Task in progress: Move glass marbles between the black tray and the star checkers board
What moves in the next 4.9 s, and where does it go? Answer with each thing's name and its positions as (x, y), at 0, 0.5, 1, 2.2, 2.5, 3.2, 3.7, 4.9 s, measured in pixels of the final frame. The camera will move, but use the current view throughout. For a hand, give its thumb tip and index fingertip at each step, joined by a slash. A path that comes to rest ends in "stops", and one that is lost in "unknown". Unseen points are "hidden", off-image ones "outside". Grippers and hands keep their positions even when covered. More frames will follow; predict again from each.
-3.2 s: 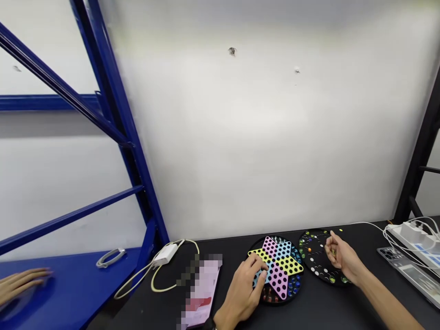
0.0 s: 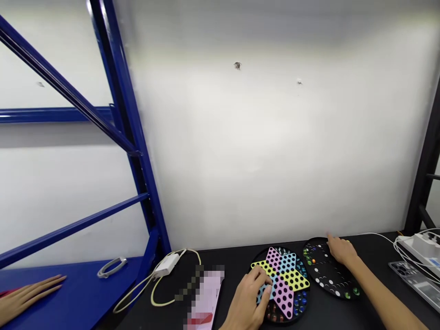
round black tray lid with printed game face: (332, 268) (332, 268) (332, 268) (332, 268) (332, 268) (332, 268) (343, 276) (343, 281)
left hand: (271, 284)/(272, 290) (270, 284)/(272, 290) (267, 283)/(270, 288) (252, 276)/(260, 277) (254, 276)/(260, 278) (254, 282)/(260, 282) (254, 276)/(256, 275) (253, 271)/(256, 275)

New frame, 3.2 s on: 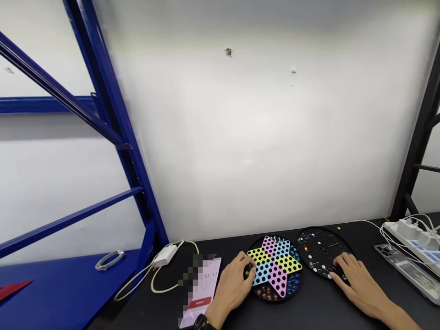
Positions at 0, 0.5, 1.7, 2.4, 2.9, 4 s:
round black tray lid with printed game face: (327, 254) (331, 259) (332, 263) stops
left hand: (249, 268)/(255, 267) (249, 262)/(251, 262) (248, 257)/(251, 261) stops
right hand: (333, 272)/(334, 271) (324, 273)/(331, 284) (308, 249)/(314, 260) (299, 239)/(302, 240) (306, 217)/(305, 228) (247, 253)/(247, 250)

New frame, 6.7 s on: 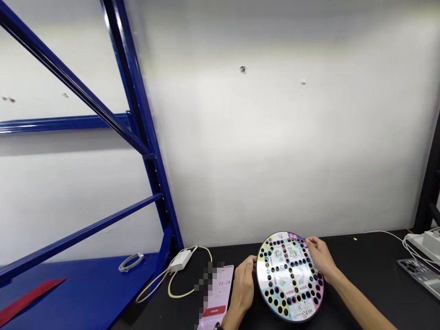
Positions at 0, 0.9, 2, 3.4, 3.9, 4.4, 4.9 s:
round black tray lid with printed game face: (289, 277) (288, 279) (288, 279) (351, 268) stops
left hand: (254, 258)/(263, 269) (273, 281)/(264, 259) (272, 281)/(265, 260) unknown
right hand: (305, 238)/(305, 245) (289, 275)/(291, 248) (298, 264)/(297, 249) (334, 280)/(330, 277) (303, 260)/(306, 258) (303, 258)/(305, 262) (307, 258)/(311, 271)

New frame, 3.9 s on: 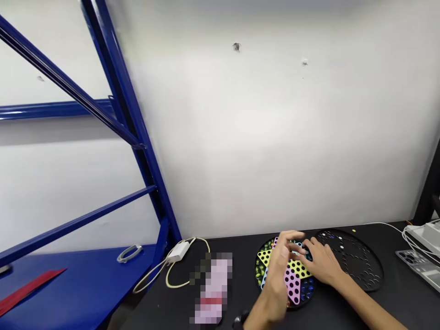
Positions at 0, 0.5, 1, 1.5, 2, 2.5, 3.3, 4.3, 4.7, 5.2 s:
left hand: (282, 248)/(296, 243) (265, 252)/(271, 248) (267, 252)/(272, 249) (266, 251)/(269, 250) (277, 270)/(273, 251) (271, 264)/(262, 250) (271, 265)/(267, 258) (269, 261)/(267, 259) (269, 261)/(267, 260) (268, 260)/(268, 262)
right hand: (301, 253)/(304, 250) (301, 251)/(303, 254) (305, 250)/(309, 263) (320, 236)/(326, 253) (312, 243)/(314, 252) (297, 262)/(298, 249) (290, 246)/(291, 247) (292, 247)/(294, 253) (289, 249)/(291, 256) (291, 242)/(298, 260)

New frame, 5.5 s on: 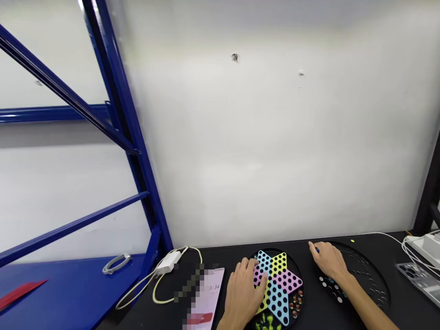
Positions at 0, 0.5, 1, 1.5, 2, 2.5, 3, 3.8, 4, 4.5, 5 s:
star checkers board: (274, 287) (274, 288) (268, 282) (272, 283) (272, 285) (272, 286) (274, 286) (275, 293) (278, 295) stops
left hand: (261, 273)/(259, 268) (272, 287)/(259, 265) (265, 280)/(251, 266) (264, 280)/(253, 271) (263, 278)/(253, 273) (261, 276)/(253, 275) (266, 289)/(261, 269) (277, 282)/(262, 280) (279, 286)/(268, 291) (276, 283)/(267, 294) (274, 281)/(265, 295)
right hand: (311, 241)/(313, 255) (305, 249)/(309, 259) (287, 278)/(293, 277) (291, 265)/(293, 264) (293, 266)/(292, 270) (294, 264)/(299, 282) (325, 246)/(330, 257) (294, 274)/(297, 273) (294, 270)/(297, 270) (296, 267)/(301, 283) (301, 254)/(305, 278)

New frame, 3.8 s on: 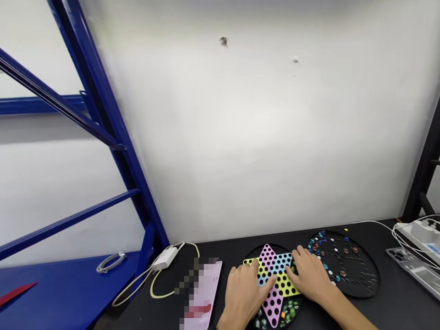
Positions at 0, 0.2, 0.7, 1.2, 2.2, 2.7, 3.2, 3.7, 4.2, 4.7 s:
left hand: (273, 273)/(259, 271) (275, 276)/(265, 281) (273, 273)/(264, 284) (270, 271)/(262, 285) (267, 269)/(261, 278) (265, 267)/(260, 278) (270, 282)/(259, 261) (268, 272)/(258, 271) (267, 274)/(260, 265) (266, 273)/(260, 264)
right hand: (290, 264)/(292, 263) (290, 260)/(293, 260) (292, 257)/(297, 272) (296, 245)/(301, 267) (290, 259)/(294, 269) (288, 256)/(293, 267) (313, 236)/(319, 247) (288, 261)/(289, 255) (289, 252)/(291, 257) (288, 250)/(294, 266)

